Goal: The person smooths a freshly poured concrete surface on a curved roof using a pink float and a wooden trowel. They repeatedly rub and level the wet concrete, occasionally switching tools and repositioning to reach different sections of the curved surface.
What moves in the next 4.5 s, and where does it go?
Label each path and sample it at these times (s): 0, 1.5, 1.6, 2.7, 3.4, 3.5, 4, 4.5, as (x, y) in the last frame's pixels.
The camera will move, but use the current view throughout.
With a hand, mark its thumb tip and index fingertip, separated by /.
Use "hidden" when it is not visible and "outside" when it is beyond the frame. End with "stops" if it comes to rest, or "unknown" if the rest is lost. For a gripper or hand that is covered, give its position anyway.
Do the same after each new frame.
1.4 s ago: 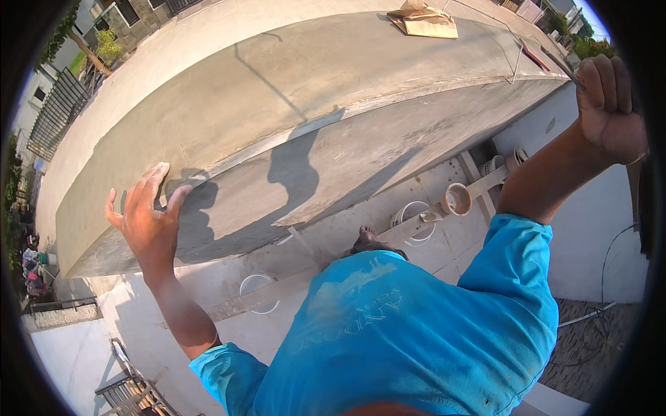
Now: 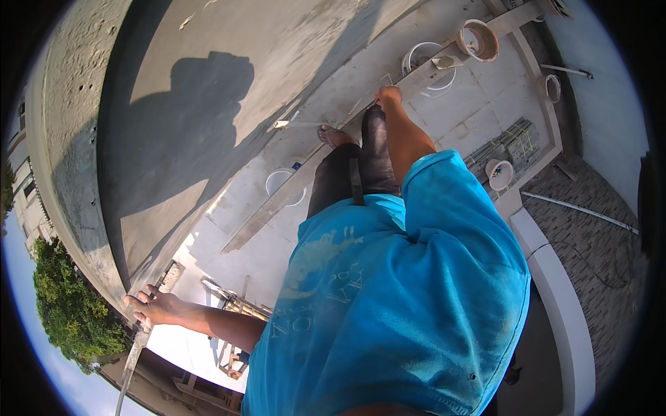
left hand: (128, 295)/(135, 312) (121, 274)/(123, 293) (122, 267)/(121, 289) (458, 26)/outside outside outside outside outside
right hand: (378, 88)/(376, 92) (412, 180)/(412, 181) (415, 180)/(414, 181) (478, 177)/(475, 177) (467, 225)/(464, 226) (469, 226)/(469, 226) (510, 247)/(508, 249) (525, 252)/(524, 255)

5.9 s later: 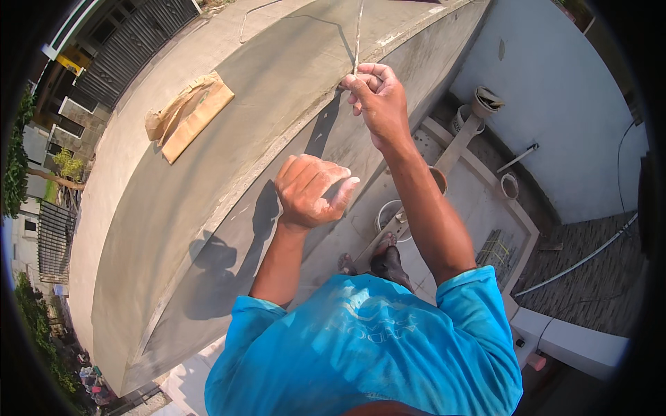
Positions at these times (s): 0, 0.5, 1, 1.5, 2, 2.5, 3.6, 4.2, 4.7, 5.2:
bent metal rod clamp: (349, 8) (248, 19) (250, 10) (252, 1) outside outside (475, 274) (402, 244) (402, 254) hidden
left hand: (345, 171)/(340, 173) (332, 84)/(330, 79) (369, 97)/(363, 89) (351, 86)/(340, 77) (306, 73)/(281, 71) (321, 89)/(298, 78) (285, 58)/(246, 48) unknown
right hand: (346, 75)/(356, 69) (327, 75)/(333, 75) (279, 68)/(289, 80) (261, 60)/(283, 57) (307, 42)/(303, 64) (268, 20)/(268, 24) (440, 283)/(439, 284) (417, 244)/(408, 247) (398, 256)/(400, 259) (373, 227)/(371, 227)

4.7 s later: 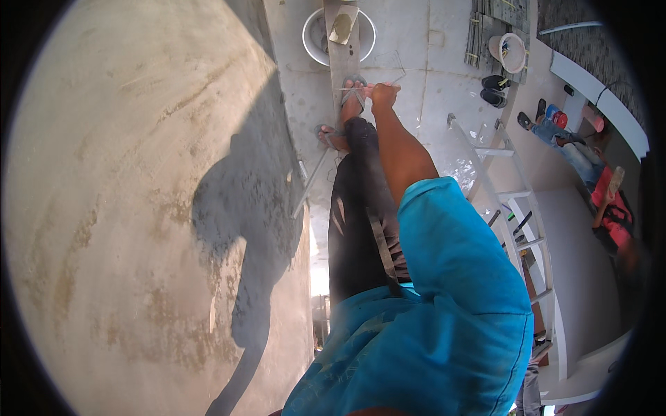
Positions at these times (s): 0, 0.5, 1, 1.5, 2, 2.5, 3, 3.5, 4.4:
right hand: (379, 84)/(385, 84) (314, 92)/(312, 91) (412, 124)/(408, 123) (440, 104)/(435, 100) outside outside unknown

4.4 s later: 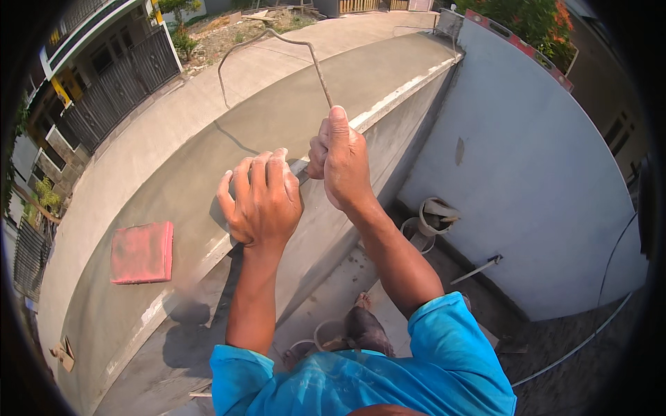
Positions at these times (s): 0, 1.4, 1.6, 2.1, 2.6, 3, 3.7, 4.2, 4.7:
bent metal rod clamp: (283, 38) (530, 57) (500, 140) (427, 266) (385, 277) (400, 296) hidden hidden hidden
left hand: (280, 168)/(278, 156) (296, 171)/(281, 140) (290, 174)/(278, 141) (259, 148)/(226, 130) (316, 161)/(284, 141) (313, 159)/(286, 138) (200, 188)/(160, 184) (176, 231)/(138, 213) (213, 167)/(180, 152)
right hand: (340, 106)/(335, 148) (555, 49)/(527, 45) (535, 165)/(529, 165) (435, 281)/(435, 278) (395, 290)/(392, 289) (390, 319)/(391, 319) (417, 292)/(416, 288) (460, 196)/(457, 196) (465, 104)/(461, 104)

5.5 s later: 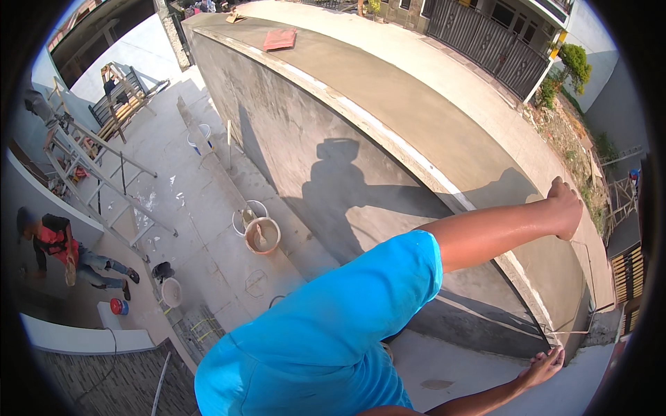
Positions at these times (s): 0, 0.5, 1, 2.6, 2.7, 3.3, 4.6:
left hand: (568, 230)/(566, 208) (552, 173)/(537, 160) (537, 160)/(528, 147) (521, 153)/(507, 137) (527, 162)/(513, 143) (478, 122)/(462, 104) (479, 107)/(476, 86)
right hand: (561, 345)/(562, 349) (474, 298)/(473, 293) (471, 267)/(466, 266) (466, 269)/(474, 275) (467, 271)/(474, 277) (465, 265)/(467, 272) (433, 183)/(411, 184)

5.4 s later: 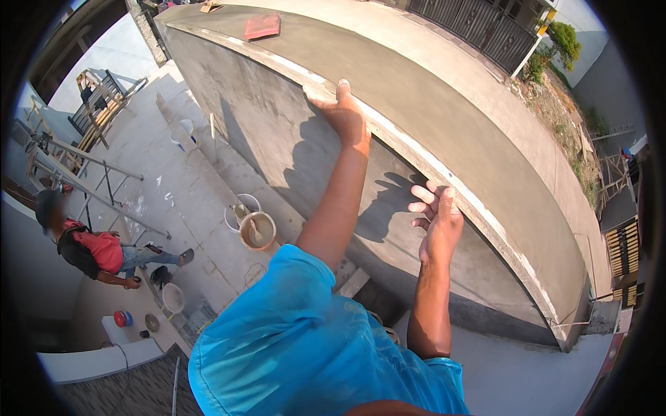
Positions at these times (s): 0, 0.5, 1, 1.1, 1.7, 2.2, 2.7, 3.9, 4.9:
bent metal rod clamp: (590, 296) (590, 296) (590, 296) (590, 296) (590, 296) (590, 296) (590, 296) (606, 287) (611, 270)
left hand: (341, 83)/(310, 92) (343, 86)/(313, 95) (340, 85)/(308, 92) (339, 85)/(307, 91) (332, 82)/(305, 87) (396, 154)/(347, 115) (408, 159)/(342, 110) (408, 159)/(359, 123) (434, 186)/(375, 129)
right hand: (452, 185)/(427, 186) (451, 186)/(428, 185) (451, 189)/(427, 186) (451, 189)/(426, 185) (437, 188)/(421, 189) (423, 178)/(401, 187) (432, 248)/(427, 247) (550, 318)/(552, 322) (556, 312)/(557, 313)

